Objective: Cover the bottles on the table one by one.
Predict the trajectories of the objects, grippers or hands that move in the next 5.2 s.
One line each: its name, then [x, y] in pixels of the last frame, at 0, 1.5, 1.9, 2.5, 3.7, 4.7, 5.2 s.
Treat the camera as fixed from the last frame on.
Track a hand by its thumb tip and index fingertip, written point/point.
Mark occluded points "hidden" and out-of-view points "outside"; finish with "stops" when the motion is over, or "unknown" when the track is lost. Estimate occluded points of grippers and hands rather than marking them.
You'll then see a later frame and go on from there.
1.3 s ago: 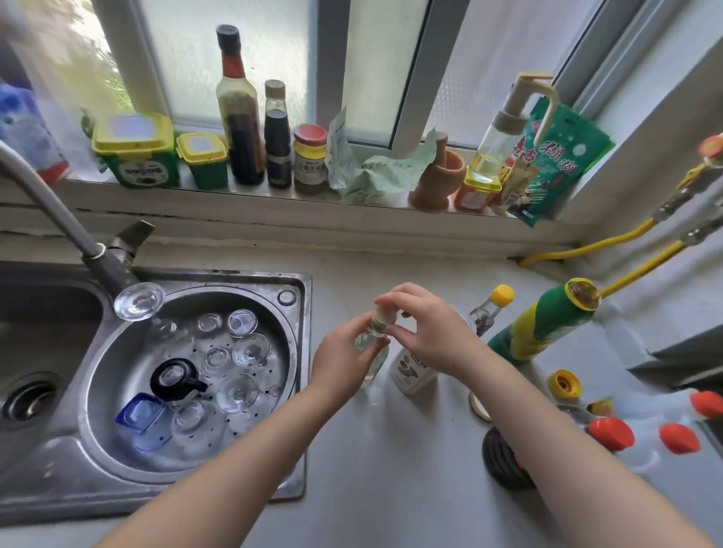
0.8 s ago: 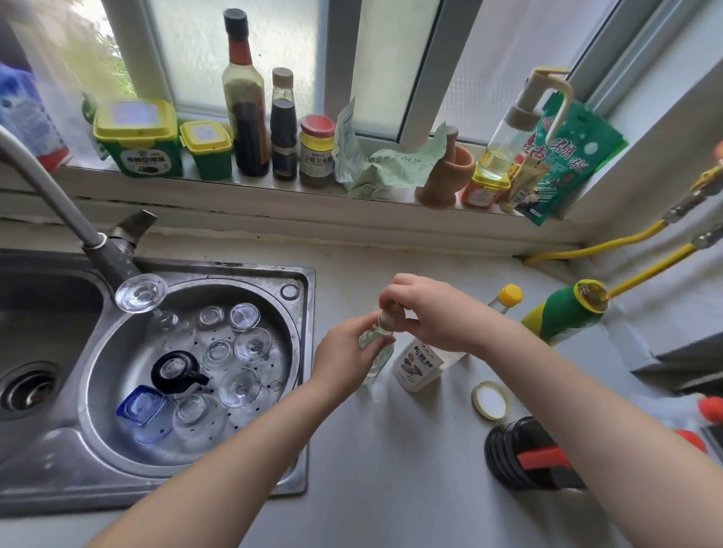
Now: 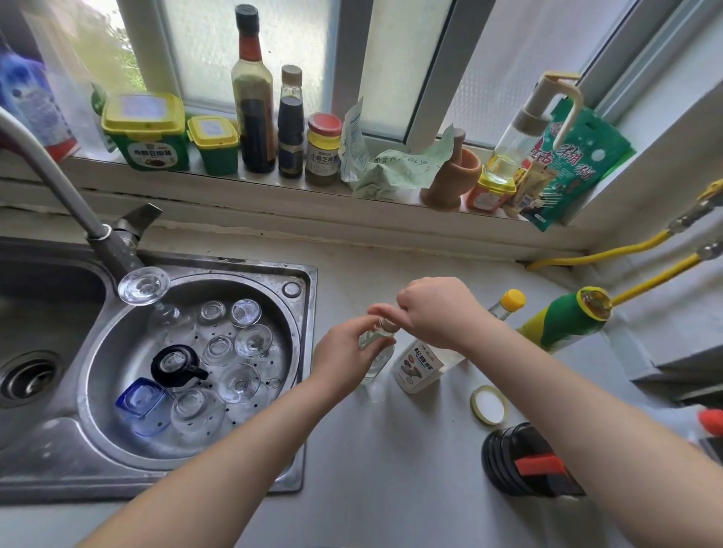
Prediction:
small clear glass bottle: [376, 354] [375, 363] [376, 364] [372, 362] [392, 389] [408, 402] [392, 387]
white bottle cap with red mark: [387, 324] [393, 330] [395, 331] hidden [421, 367] [437, 380] [417, 363]
left hand: [392, 336]/[391, 322] [404, 350]/[395, 331] [408, 353]/[397, 329] [389, 368]/[384, 334] [410, 411]/[402, 380] [435, 425]/[429, 382] [423, 410]/[409, 363]
right hand: [370, 307]/[411, 310] [372, 307]/[407, 311] [388, 309]/[408, 316] [386, 305]/[404, 326] [389, 358]/[431, 379] [480, 411]/[489, 386] [476, 388]/[481, 364]

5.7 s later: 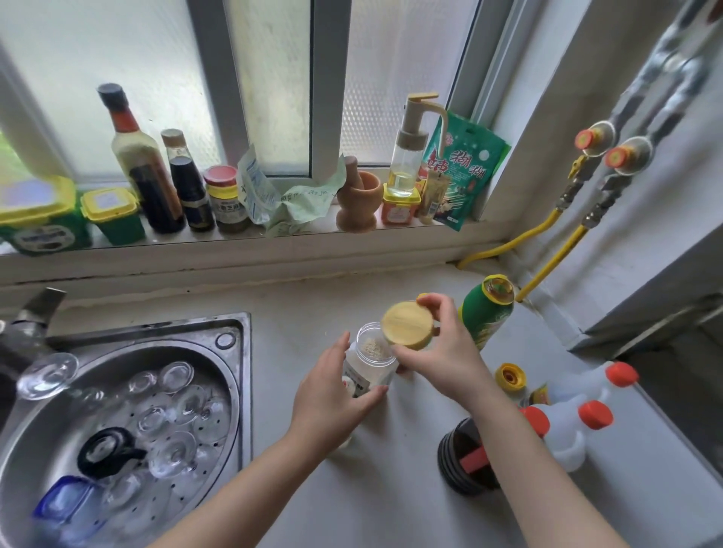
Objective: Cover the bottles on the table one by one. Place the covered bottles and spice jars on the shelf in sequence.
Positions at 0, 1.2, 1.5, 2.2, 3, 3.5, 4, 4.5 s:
clear seasoning jar with white label: [368, 364] [366, 369] [370, 369] [370, 368] [368, 368] [366, 367] [365, 368] [383, 325]
gold jar lid: [408, 324] [377, 342] [376, 345] [379, 340] [374, 340] [366, 340] [370, 337] [408, 289]
left hand: [389, 387]/[347, 328] [369, 380]/[384, 330] [369, 380]/[382, 336] [371, 383]/[386, 330] [369, 381]/[384, 331] [369, 382]/[376, 333] [374, 381]/[383, 330] [399, 339]/[416, 279]
right hand: [389, 348]/[416, 300] [394, 349]/[355, 320] [401, 342]/[351, 323] [386, 373]/[389, 326] [370, 359]/[366, 321] [347, 346]/[351, 305] [350, 338]/[377, 301] [514, 466]/[530, 471]

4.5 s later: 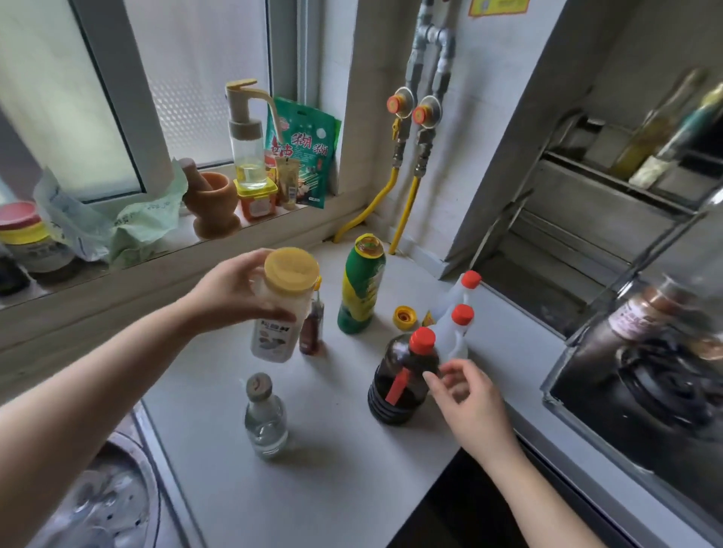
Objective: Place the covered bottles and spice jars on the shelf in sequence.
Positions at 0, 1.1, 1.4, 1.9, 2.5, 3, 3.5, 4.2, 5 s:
clear seasoning jar with white label: [280, 313] [359, 371] [421, 345] [558, 332] [537, 308] [525, 308] [533, 290] [522, 288] [568, 268]
gold jar lid: [291, 270] [368, 325] [445, 288] [590, 278] [557, 275] [543, 277] [550, 260] [537, 259] [592, 244]
dark soy sauce bottle with red cap and handle: [401, 379] [412, 383] [461, 406] [579, 386] [552, 306] [549, 303] [533, 243] [521, 244] [519, 247]
left hand: [298, 316]/[295, 258] [383, 364]/[354, 319] [451, 347]/[435, 286] [603, 334]/[581, 273] [563, 305]/[541, 269] [545, 306]/[527, 274] [552, 285]/[541, 259] [538, 291]/[523, 257] [563, 272]/[566, 264]
right hand: [423, 379]/[435, 376] [417, 371]/[406, 383] [483, 372]/[480, 406] [625, 347]/[606, 379] [563, 289]/[561, 291] [569, 285]/[559, 289] [542, 231]/[537, 232] [520, 243]/[520, 238] [559, 264]/[578, 257]

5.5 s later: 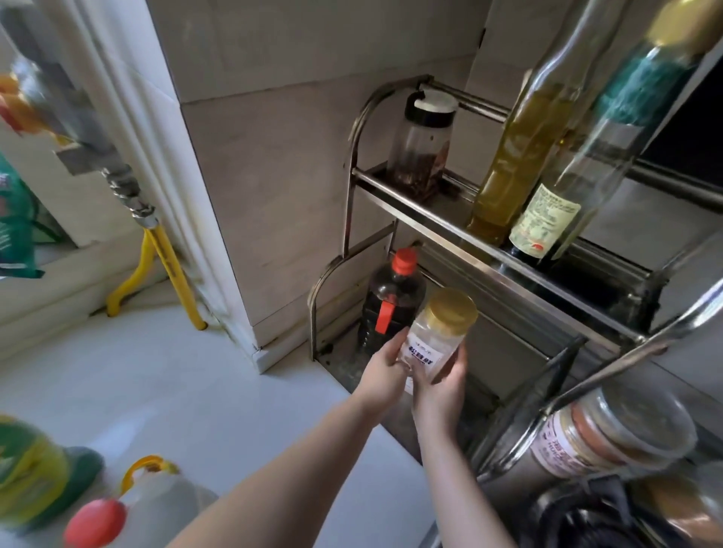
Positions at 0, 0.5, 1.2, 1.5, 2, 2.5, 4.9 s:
white plastic jug with red cap, yellow label: [147, 514] [147, 514] [142, 533] [137, 533] [307, 476] [460, 388] [496, 382]
white plastic jug with red cap, pale label: outside outside outside outside outside [348, 407] [447, 411]
left hand: [412, 366]/[423, 332] [355, 447]/[357, 415] outside outside outside/[165, 535] [362, 475]/[332, 373] [353, 462]/[360, 445]
right hand: [408, 358]/[458, 337] [408, 367]/[452, 358] outside/[152, 460] outside/[147, 464] [255, 510]/[340, 428] [436, 370]/[492, 372] [389, 476]/[436, 455]

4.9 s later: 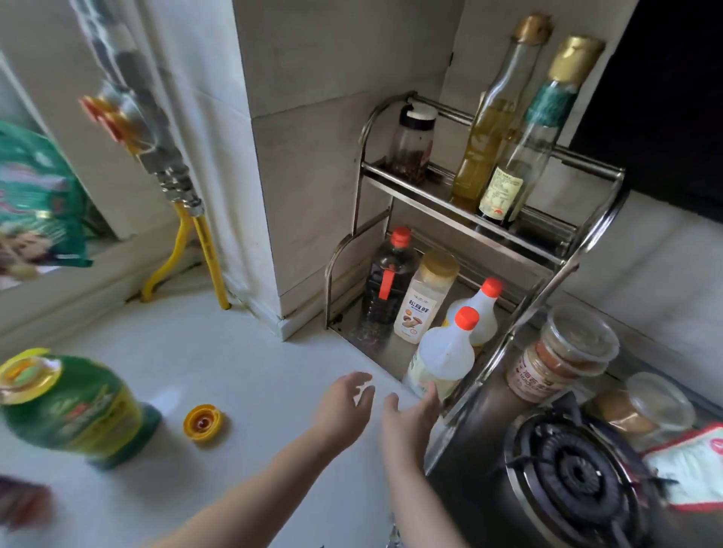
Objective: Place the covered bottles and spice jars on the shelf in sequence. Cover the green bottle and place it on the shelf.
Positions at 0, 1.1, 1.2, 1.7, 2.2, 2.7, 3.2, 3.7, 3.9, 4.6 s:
green bottle with yellow label: [77, 409] [77, 409] [82, 407] [90, 415] [97, 448] stops
wide yellow bottle cap: [203, 423] [154, 379] [108, 352] [3, 374] [26, 414] stops
left hand: [370, 387]/[372, 379] [40, 440]/outside [58, 418]/outside [65, 414]/[25, 375] [63, 464]/[42, 407] [59, 468]/[30, 411] [56, 470]/[39, 407] [58, 469]/[38, 405] [59, 470]/[39, 405] [61, 470]/[44, 410]
right hand: [398, 393]/[431, 378] [111, 401]/[144, 362] [58, 373]/[96, 329] outside [13, 445]/outside [40, 413]/outside outside/[8, 402] [5, 461]/outside outside outside/[26, 398]

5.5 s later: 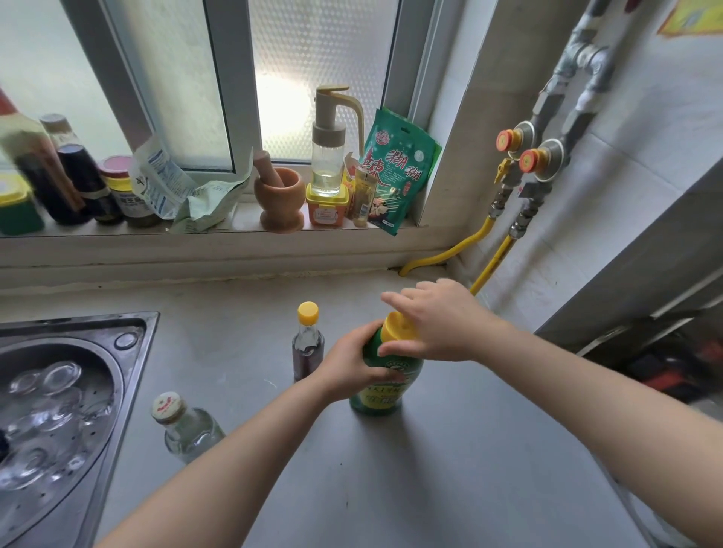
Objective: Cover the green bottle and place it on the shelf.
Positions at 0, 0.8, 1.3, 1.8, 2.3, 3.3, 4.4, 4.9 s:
green bottle with yellow label: [385, 372] [386, 371] [386, 372] [387, 370] [388, 367] [390, 373] [392, 372] [593, 395]
wide yellow bottle cap: [400, 327] [402, 330] [402, 331] [402, 329] [400, 320] [400, 335] [407, 332] [646, 372]
left hand: [404, 376]/[399, 326] [405, 377]/[398, 323] [406, 376]/[399, 323] [405, 376]/[399, 320] [408, 369]/[398, 323] [411, 377]/[402, 330] [388, 389]/[391, 358] [577, 421]/[577, 374]
right hand: [377, 348]/[382, 292] [405, 350]/[393, 310] [404, 356]/[372, 287] [403, 351]/[386, 307] [374, 327]/[420, 323] [377, 355]/[381, 317] [389, 347]/[428, 327] [595, 399]/[619, 366]

